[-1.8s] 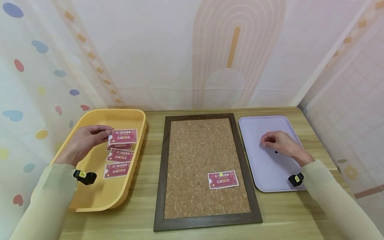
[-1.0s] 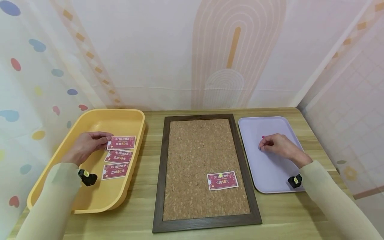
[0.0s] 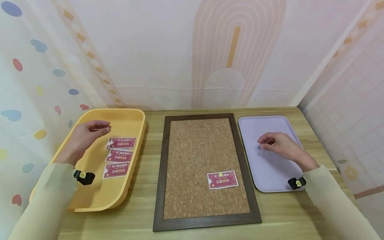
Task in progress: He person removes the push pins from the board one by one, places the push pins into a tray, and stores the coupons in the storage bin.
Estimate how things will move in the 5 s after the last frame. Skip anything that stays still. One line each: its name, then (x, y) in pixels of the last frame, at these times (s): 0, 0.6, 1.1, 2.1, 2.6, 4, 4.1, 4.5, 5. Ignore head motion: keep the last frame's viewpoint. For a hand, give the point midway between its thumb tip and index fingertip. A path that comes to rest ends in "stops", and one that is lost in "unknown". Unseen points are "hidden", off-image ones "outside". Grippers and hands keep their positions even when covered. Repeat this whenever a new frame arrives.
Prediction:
left hand: (103, 126) (116, 125) (136, 132) (177, 157) (188, 165) (200, 171) (200, 171) (202, 171) (204, 173)
right hand: (249, 145) (244, 145) (236, 150) (223, 162) (218, 167) (213, 173) stops

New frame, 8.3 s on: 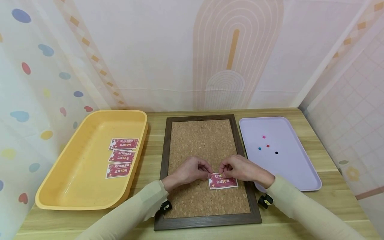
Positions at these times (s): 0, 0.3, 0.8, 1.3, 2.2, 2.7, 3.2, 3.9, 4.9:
red paper coupon: (223, 181) (223, 180) (223, 180) (223, 180) (216, 175) (212, 165) (197, 157) (173, 151) (145, 142)
yellow push pin: (221, 175) (221, 175) (222, 175) (223, 174) (226, 166) (231, 158) (241, 152) (258, 147) (268, 148)
right hand: (213, 174) (213, 174) (213, 174) (215, 174) (218, 165) (224, 158) (233, 151) (248, 148) (260, 147)

